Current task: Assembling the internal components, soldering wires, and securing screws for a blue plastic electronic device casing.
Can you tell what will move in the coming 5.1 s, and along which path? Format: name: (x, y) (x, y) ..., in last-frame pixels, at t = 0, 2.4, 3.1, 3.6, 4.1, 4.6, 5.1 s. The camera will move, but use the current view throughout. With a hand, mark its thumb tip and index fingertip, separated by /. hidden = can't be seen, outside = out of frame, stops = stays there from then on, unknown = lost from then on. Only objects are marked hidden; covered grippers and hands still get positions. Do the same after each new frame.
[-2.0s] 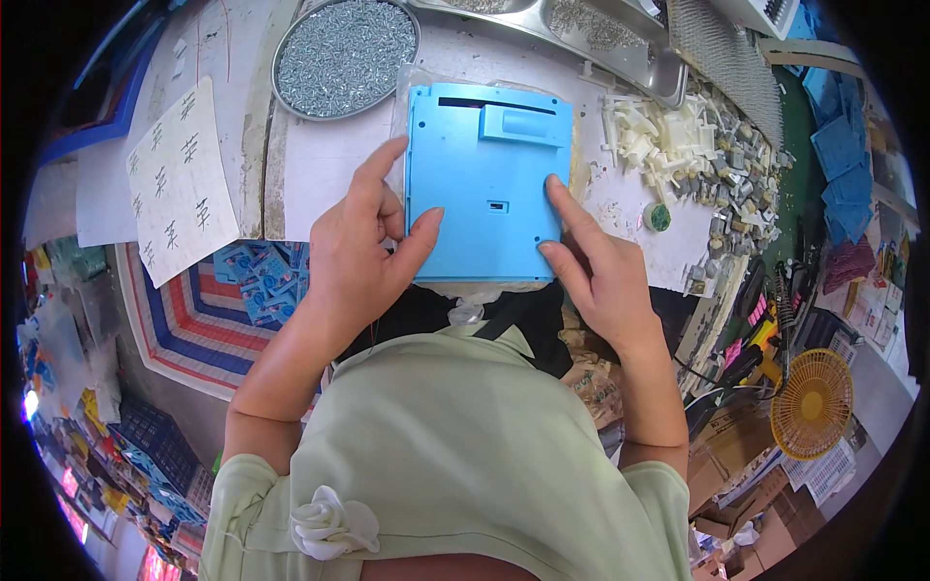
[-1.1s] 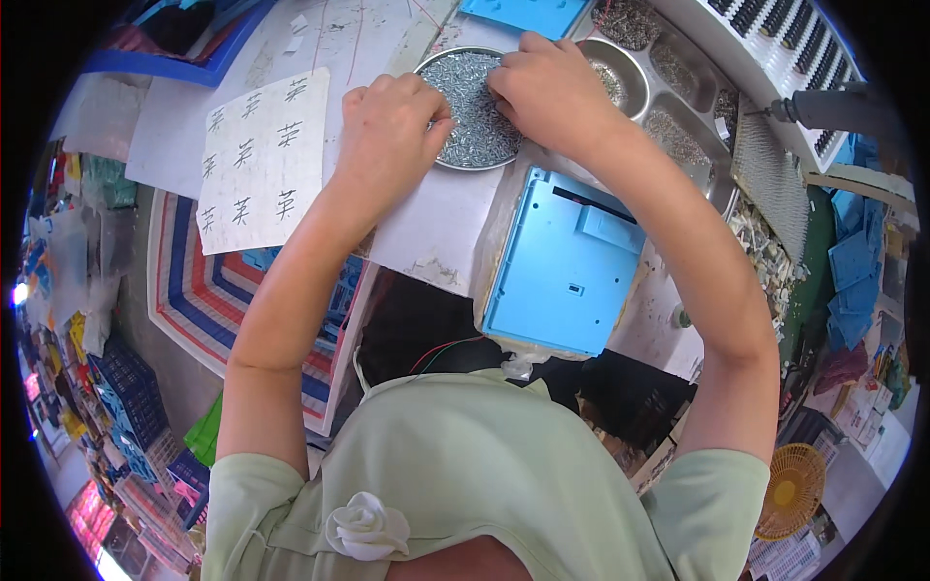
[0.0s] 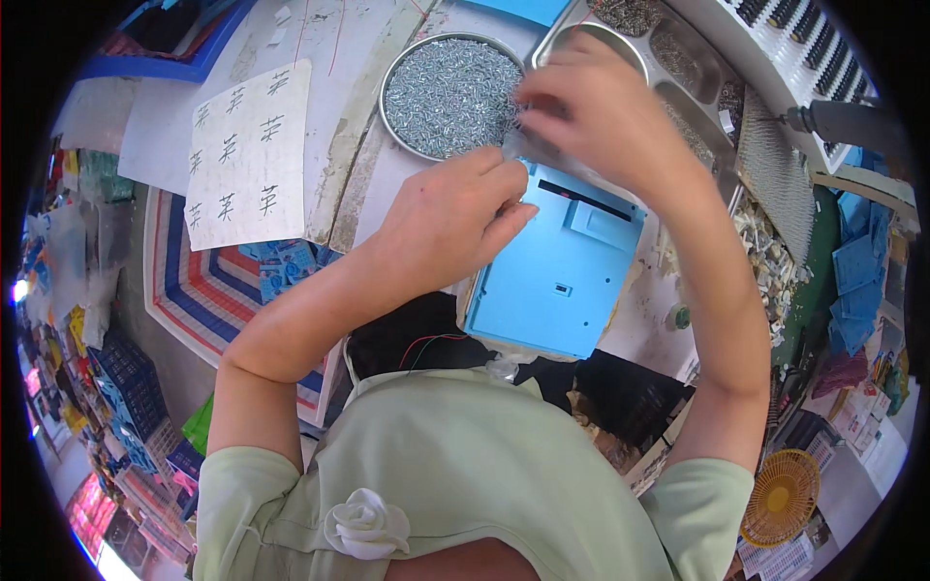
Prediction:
gray electric screwdriver: (853, 122) hidden (778, 455) (775, 408) (724, 473) (669, 483) (686, 463)
left hand: (519, 212)/(503, 203) (446, 95)/(439, 87) (564, 309)/(581, 304) (451, 103)/(448, 95) (509, 191)/(518, 171) (541, 318)/(562, 310) (543, 327)/(547, 315)

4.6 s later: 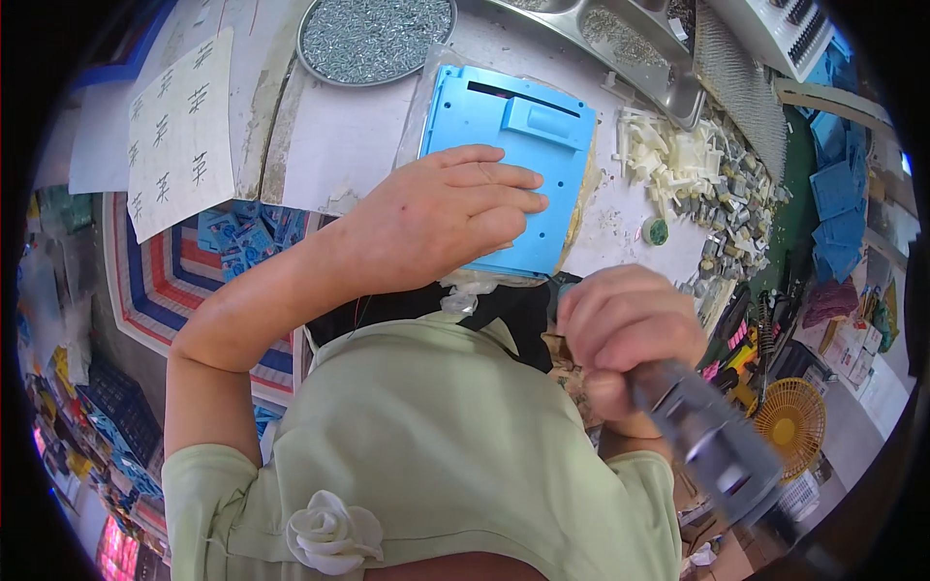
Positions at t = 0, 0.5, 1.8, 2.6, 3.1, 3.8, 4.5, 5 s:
gray electric screwdriver: (676, 407) (699, 379) (822, 151) outside outside outside (539, 201) (489, 298)
left hand: (493, 242)/(514, 228) (497, 252)/(498, 236) (503, 255)/(506, 235) (373, 51)/(366, 39) (376, 50)/(364, 51) (424, 138)/(416, 117) (398, 170)/(385, 164) (402, 204)/(389, 203)
right hand: (581, 397)/(618, 357) (574, 352)/(615, 327) (834, 202)/(804, 116) (711, 25)/outside outside (436, 50)/(491, 9) (503, 307)/(483, 151) (363, 288)/(378, 242)

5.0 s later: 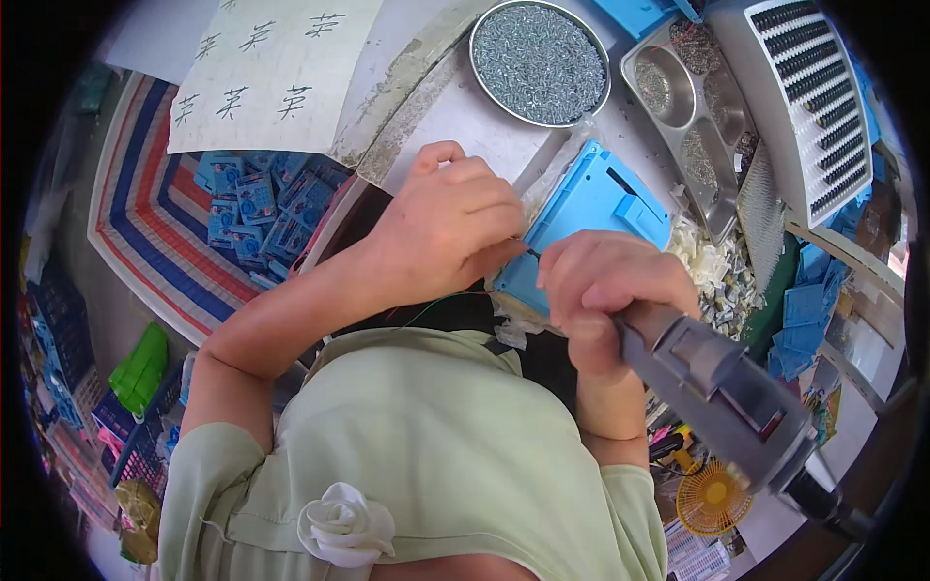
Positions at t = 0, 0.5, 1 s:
gray electric screwdriver: (683, 363) (720, 414) (663, 416)
left hand: (510, 235)/(509, 232) (502, 268)/(538, 249) (502, 195)/(560, 181)
right hand: (549, 321)/(599, 297) (649, 448)/(667, 362) (546, 384)/(584, 362)

